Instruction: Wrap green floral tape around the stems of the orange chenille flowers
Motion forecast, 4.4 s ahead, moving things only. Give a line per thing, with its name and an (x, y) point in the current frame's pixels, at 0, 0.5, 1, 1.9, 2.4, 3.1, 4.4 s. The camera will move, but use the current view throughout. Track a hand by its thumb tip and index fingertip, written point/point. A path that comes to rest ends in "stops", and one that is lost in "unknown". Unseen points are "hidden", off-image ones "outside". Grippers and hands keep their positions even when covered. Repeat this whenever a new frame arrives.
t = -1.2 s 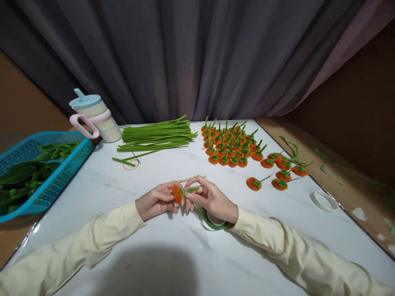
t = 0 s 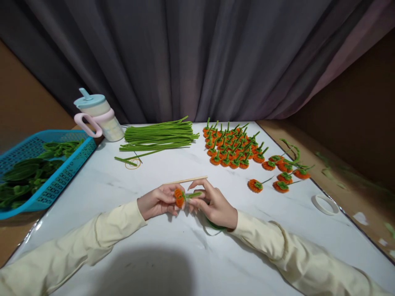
orange chenille flower with green stem: (180, 197) (180, 197) (180, 198) (182, 193) (180, 209) (180, 205) (178, 202)
left hand: (176, 201)/(184, 194) (177, 200)/(183, 194) (176, 200)/(183, 194) (174, 194)/(185, 190) (183, 216)/(185, 214) (182, 210)/(179, 203) (180, 195)/(179, 197)
right hand: (189, 199)/(190, 192) (189, 200)/(188, 198) (191, 201)/(189, 205) (190, 199)/(189, 205) (189, 213)/(192, 210) (189, 210)/(188, 210) (194, 202)/(189, 207)

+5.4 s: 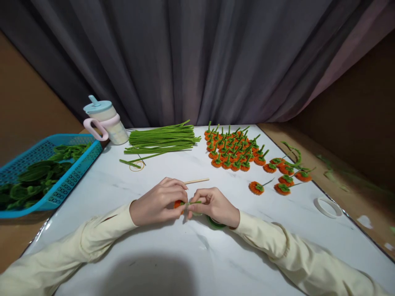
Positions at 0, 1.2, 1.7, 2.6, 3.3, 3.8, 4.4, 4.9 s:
orange chenille flower with green stem: (180, 205) (186, 204) (174, 222) (181, 212) (181, 213) (178, 215) (186, 201) (181, 207)
green floral tape roll: (217, 222) (217, 223) (216, 217) (215, 207) (215, 207) (214, 207) (214, 223) (214, 229)
left hand: (185, 205)/(187, 209) (184, 202)/(187, 208) (185, 214)/(181, 218) (174, 207)/(177, 219) (182, 208)/(178, 216) (179, 211)/(173, 222) (183, 198)/(182, 202) (173, 206)/(169, 214)
right hand: (188, 207)/(194, 209) (185, 207)/(189, 209) (190, 212)/(182, 212) (186, 214)/(180, 214) (186, 213)/(183, 217) (187, 218)/(180, 215) (183, 202)/(185, 205) (182, 210)/(182, 210)

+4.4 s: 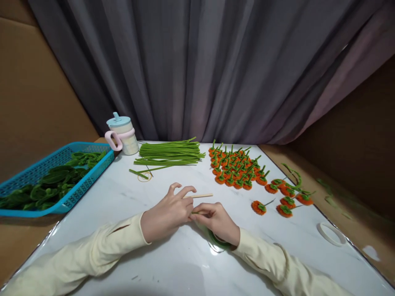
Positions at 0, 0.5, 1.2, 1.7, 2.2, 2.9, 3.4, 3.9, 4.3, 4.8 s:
orange chenille flower with green stem: (192, 214) (187, 220) (176, 233) (185, 225) (173, 234) (189, 218) (181, 225) (182, 223) (195, 209) (194, 211)
green floral tape roll: (219, 238) (219, 245) (218, 248) (218, 248) (220, 246) (222, 242) (222, 242) stops
left hand: (189, 211)/(188, 215) (179, 218)/(176, 226) (184, 234)/(178, 233) (182, 225)/(174, 230) (185, 237)/(179, 233) (184, 214)/(182, 222) (191, 221)/(191, 228) (191, 216)/(191, 228) (189, 207)/(190, 213) (190, 211)/(189, 222)
right hand: (190, 215)/(190, 218) (188, 223)/(188, 223) (188, 229)/(186, 232) (188, 227)/(186, 228) (192, 231)/(184, 231) (191, 220)/(191, 220) (195, 221)/(195, 218) (195, 218)/(195, 217) (196, 213)/(196, 211) (195, 216)/(194, 218)

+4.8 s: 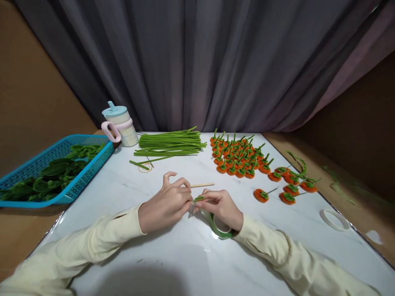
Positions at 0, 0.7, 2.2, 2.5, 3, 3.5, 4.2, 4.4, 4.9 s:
orange chenille flower with green stem: (195, 200) (185, 218) (179, 221) (185, 207) (186, 199) (186, 196) (187, 205) (186, 205) (185, 201)
left hand: (191, 200)/(191, 211) (199, 212)/(193, 225) (186, 217)/(182, 221) (188, 221)/(192, 212) (191, 186)/(191, 202) (194, 201)/(191, 198) (191, 205)/(196, 201) (191, 205)/(196, 202) (192, 205)/(187, 198)
right hand: (195, 205)/(195, 206) (197, 208)/(191, 202) (195, 212)/(191, 215) (195, 208)/(196, 209) (197, 208)/(199, 208) (196, 203)/(197, 202) stops

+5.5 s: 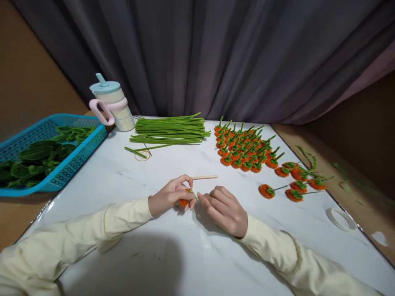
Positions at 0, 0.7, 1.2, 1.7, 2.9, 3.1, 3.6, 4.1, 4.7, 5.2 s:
orange chenille flower with green stem: (185, 200) (185, 199) (185, 202) (182, 212) (178, 223) (192, 208) (195, 205) (182, 217) (192, 207) (177, 215)
green floral tape roll: (226, 224) (227, 221) (224, 229) (224, 232) (223, 236) (223, 235) (223, 231) (222, 237) (225, 235) (223, 239)
left hand: (198, 195)/(191, 188) (195, 198)/(191, 205) (194, 201)/(188, 210) (198, 211)/(190, 213) (196, 224)/(185, 221) (195, 209)/(185, 216) (193, 206)/(189, 215) (190, 207)/(184, 217) (191, 207)/(189, 217) (189, 210)/(182, 221)
right hand: (203, 201)/(197, 204) (197, 201)/(199, 204) (198, 206)/(200, 207) (206, 212)/(196, 212) (202, 210)/(196, 214) (202, 205)/(197, 209) (196, 204)/(195, 206) (200, 211)/(198, 219) (191, 210)/(188, 207) (193, 213)/(187, 216)

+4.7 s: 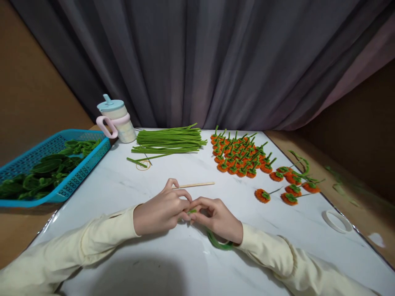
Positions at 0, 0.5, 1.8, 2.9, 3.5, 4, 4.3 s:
orange chenille flower with green stem: (189, 212) (176, 220) (177, 215) (195, 193) (196, 193) (187, 197) (185, 196)
green floral tape roll: (220, 238) (218, 241) (219, 236) (216, 231) (216, 235) stops
left hand: (189, 212)/(187, 221) (187, 215)/(181, 226) (189, 211)/(186, 225) (188, 200)/(190, 198) (188, 200)/(194, 196) (194, 198)/(195, 201) (195, 199)/(196, 203)
right hand: (188, 214)/(186, 213) (190, 218)/(185, 221) (192, 215)/(194, 215) (197, 195)/(198, 201) (197, 197)/(202, 207) (197, 198)/(200, 206) (201, 203)/(199, 200)

